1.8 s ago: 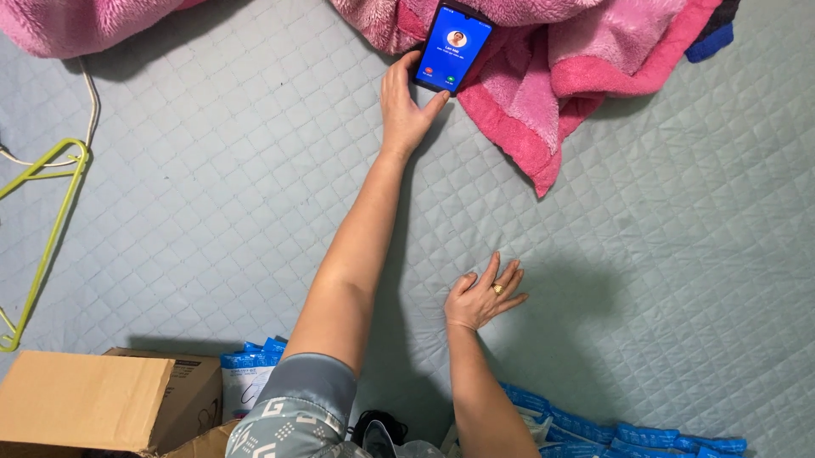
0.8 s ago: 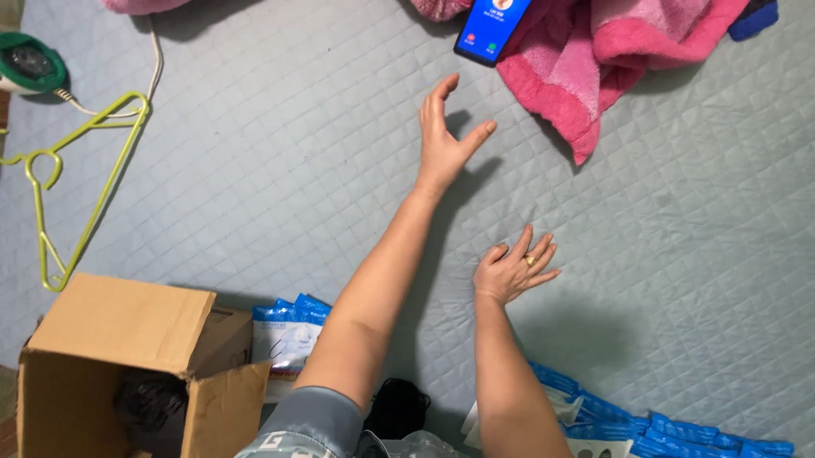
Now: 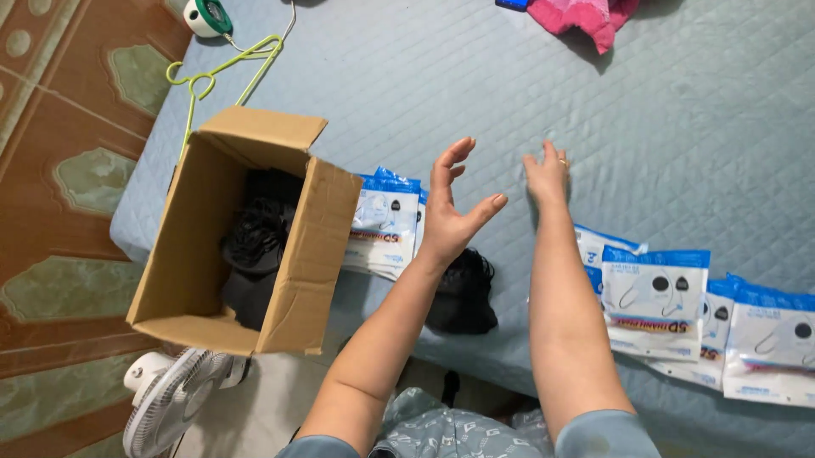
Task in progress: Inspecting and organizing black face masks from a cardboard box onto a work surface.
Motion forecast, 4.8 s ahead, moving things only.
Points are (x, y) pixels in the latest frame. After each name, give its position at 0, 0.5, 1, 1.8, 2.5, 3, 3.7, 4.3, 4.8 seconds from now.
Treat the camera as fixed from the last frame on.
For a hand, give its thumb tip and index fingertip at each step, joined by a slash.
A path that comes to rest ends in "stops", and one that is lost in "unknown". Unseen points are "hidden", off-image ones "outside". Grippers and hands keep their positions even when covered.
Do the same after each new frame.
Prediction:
small stack of black face masks: (461, 295) (461, 295) (461, 295) (461, 295) (393, 344) outside outside outside outside
left hand: (508, 198)/(466, 140) (390, 316)/(353, 290) (368, 374)/(350, 354) (356, 375)/(345, 360) (363, 371)/(342, 349) (388, 368)/(365, 347) (415, 428)/(400, 386) (437, 428)/(412, 385) (395, 409)/(383, 395)
right hand: (526, 156)/(543, 142) (479, 289)/(474, 264) (507, 326)/(501, 310) (434, 274)/(441, 246) (378, 279)/(396, 253) (398, 390)/(392, 372) (418, 409)/(407, 382) (429, 407)/(420, 392) (446, 401)/(430, 346)

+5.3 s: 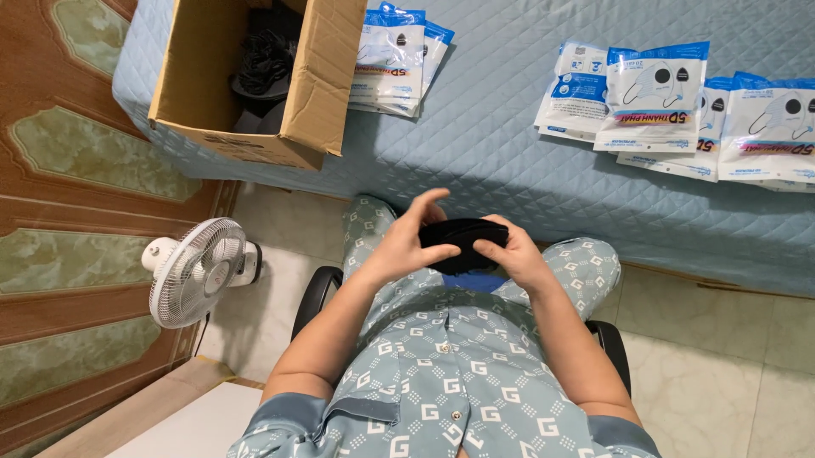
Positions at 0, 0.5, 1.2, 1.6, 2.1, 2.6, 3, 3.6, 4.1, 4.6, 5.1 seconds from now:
small stack of black face masks: (462, 242) (469, 233) (436, 217) (464, 219) (454, 226) (437, 207) (457, 223) (430, 231) (407, 218) (397, 224) (397, 229)
left hand: (458, 254)/(444, 192) (449, 237)/(405, 167) (420, 227)/(417, 202) (458, 242)/(455, 215) (453, 245)/(444, 220) (441, 219)/(428, 204) (457, 238)/(445, 210) (439, 239)/(437, 219) (418, 225)/(416, 211) (409, 234)/(401, 210) (404, 237)/(396, 213)
right hand: (474, 243)/(473, 227) (473, 234)/(480, 211) (475, 240)/(481, 203) (461, 242)/(478, 201) (470, 235)/(471, 205) (477, 223)/(487, 194) (500, 216)/(477, 195) (450, 214)/(458, 209) (425, 189)/(422, 180) (399, 105)/(398, 75) (407, 89)/(405, 89)

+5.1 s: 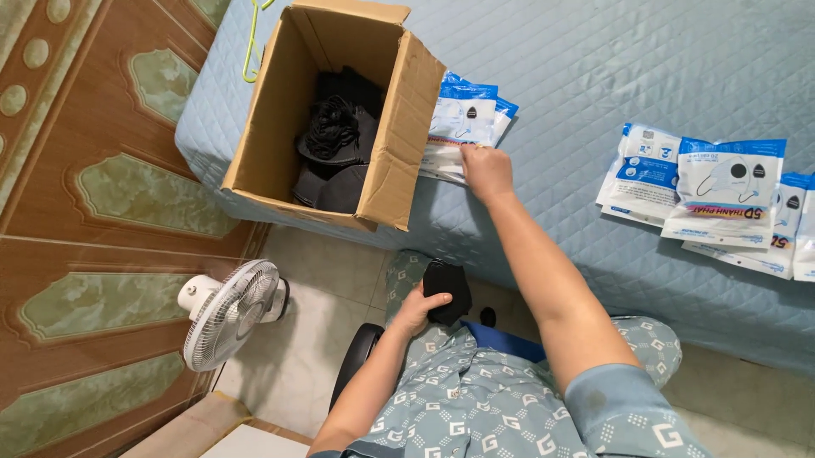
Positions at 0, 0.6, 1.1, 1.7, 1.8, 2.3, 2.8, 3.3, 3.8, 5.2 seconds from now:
small stack of black face masks: (446, 291) (447, 291) (478, 314) (483, 318) (487, 324) (482, 324) (481, 327) (494, 341) (481, 334) hidden
white and blue plastic mask pouch: (461, 121) (538, 196) (524, 254) (556, 276) (561, 278) (575, 291) (580, 300) (584, 304) (555, 306) (540, 307)
left hand: (452, 299)/(443, 272) (455, 297)/(445, 271) (481, 319)/(478, 277) (484, 321)/(484, 278) (492, 326)/(492, 277) (485, 328)/(490, 288) (492, 328)/(480, 282) (513, 324)/(505, 289) (491, 311)/(486, 287) (494, 300)/(500, 279)
right hand: (466, 154)/(464, 153) (533, 226)/(533, 222) (495, 278)/(499, 279) (517, 298)/(525, 305) (516, 299)/(525, 309) (520, 305)/(529, 313) (517, 315)/(530, 325) (516, 313)/(522, 327) (501, 320)/(509, 329) (514, 299)/(505, 291)

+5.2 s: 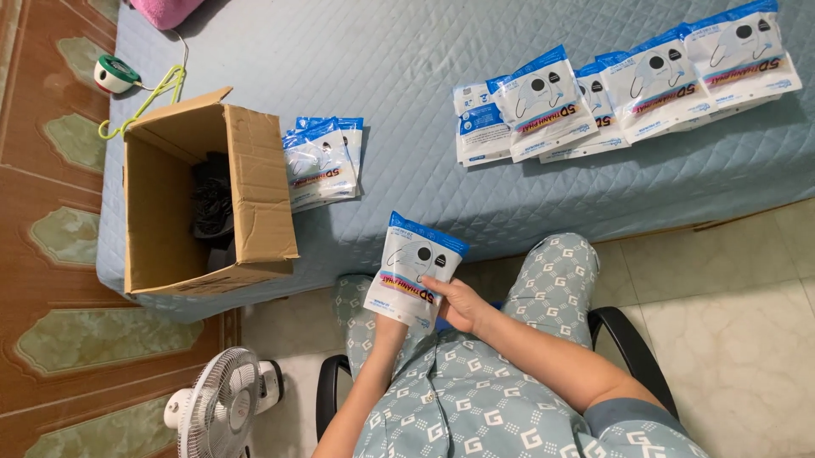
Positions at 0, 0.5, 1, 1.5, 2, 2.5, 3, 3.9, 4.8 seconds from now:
white and blue plastic mask pouch: (415, 270) (431, 264) (400, 260) (517, 167) (596, 90) (602, 91) (607, 81) (579, 103) (579, 103)
thick stack of black face masks: (214, 211) (214, 211) (214, 211) (214, 211) (214, 211) (214, 211) (214, 211) (214, 211) (240, 211)
left hand: (410, 285)/(409, 265) (368, 283)/(359, 271) (393, 277)/(382, 267) (400, 290)/(395, 276) (409, 318)/(405, 301) (411, 319)/(409, 301) (413, 317)/(409, 299) (313, 301)/(312, 282) (214, 237)/(229, 255)
right hand: (419, 275)/(415, 273) (437, 263)/(434, 260) (435, 271)/(422, 261) (537, 190)/(540, 174) (613, 96)/(608, 101) (632, 111)/(634, 105) (640, 113)/(635, 101) (403, 198)/(402, 177) (397, 193)/(396, 173)

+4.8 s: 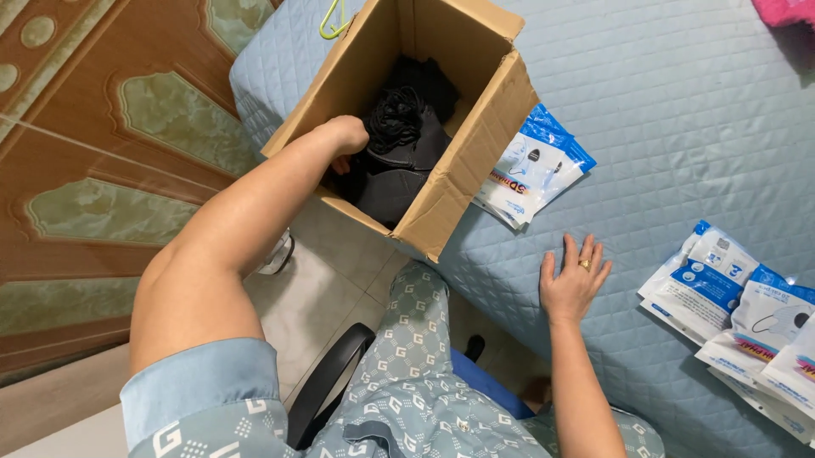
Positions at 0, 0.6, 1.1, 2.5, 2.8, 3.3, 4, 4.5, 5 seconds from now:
thick stack of black face masks: (400, 131) (397, 131) (401, 121) (530, 326) (536, 338) (508, 334) (554, 412) (537, 385) (488, 409)
left hand: (360, 136)/(354, 160) (369, 135)/(358, 145) (390, 124)/(366, 123) (526, 389)/(518, 316) (505, 402)/(518, 330) (490, 370)/(501, 328) (537, 441)/outside (513, 416)/(513, 342) (498, 441)/(502, 393)
right hand: (548, 254)/(566, 237) (546, 252)/(565, 235) (545, 252)/(564, 235) (522, 344)/(528, 341) (529, 359)/(539, 347) (546, 377)/(541, 356) (621, 412)/(568, 375) (560, 411)/(561, 377) (488, 417)/(495, 384)

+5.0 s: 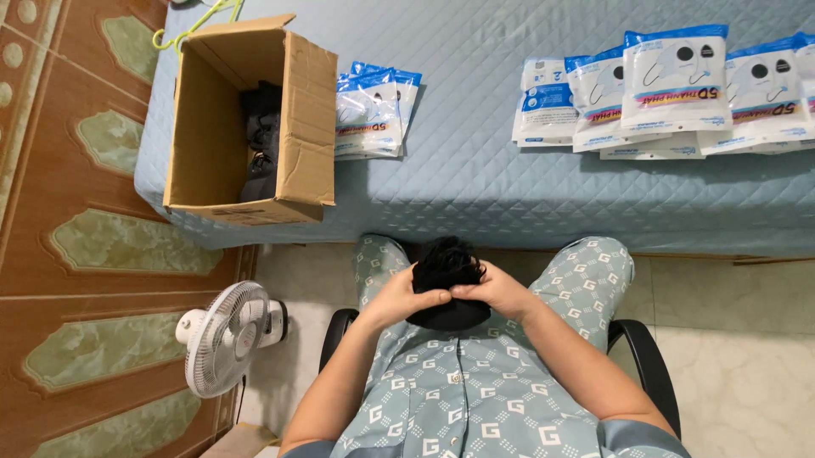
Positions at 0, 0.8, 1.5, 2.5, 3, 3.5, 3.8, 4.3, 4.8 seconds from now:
thick stack of black face masks: (448, 288) (452, 291) (440, 291) (472, 303) (481, 300) (509, 293) (510, 293) (493, 289) (498, 284)
left hand: (453, 296)/(447, 265) (451, 299)/(448, 274) (440, 296)/(434, 276) (452, 307)/(446, 287) (423, 300)/(423, 277) (399, 294)/(403, 288) (395, 294)/(398, 287) (387, 299)/(392, 293) (387, 304)/(391, 298)
right hand: (452, 293)/(444, 267) (465, 265)/(461, 245) (466, 283)/(454, 274) (478, 299)/(459, 299) (487, 306)/(463, 300) (519, 296)/(492, 290) (519, 298)/(496, 290) (500, 294)/(480, 280) (505, 292)/(484, 276)

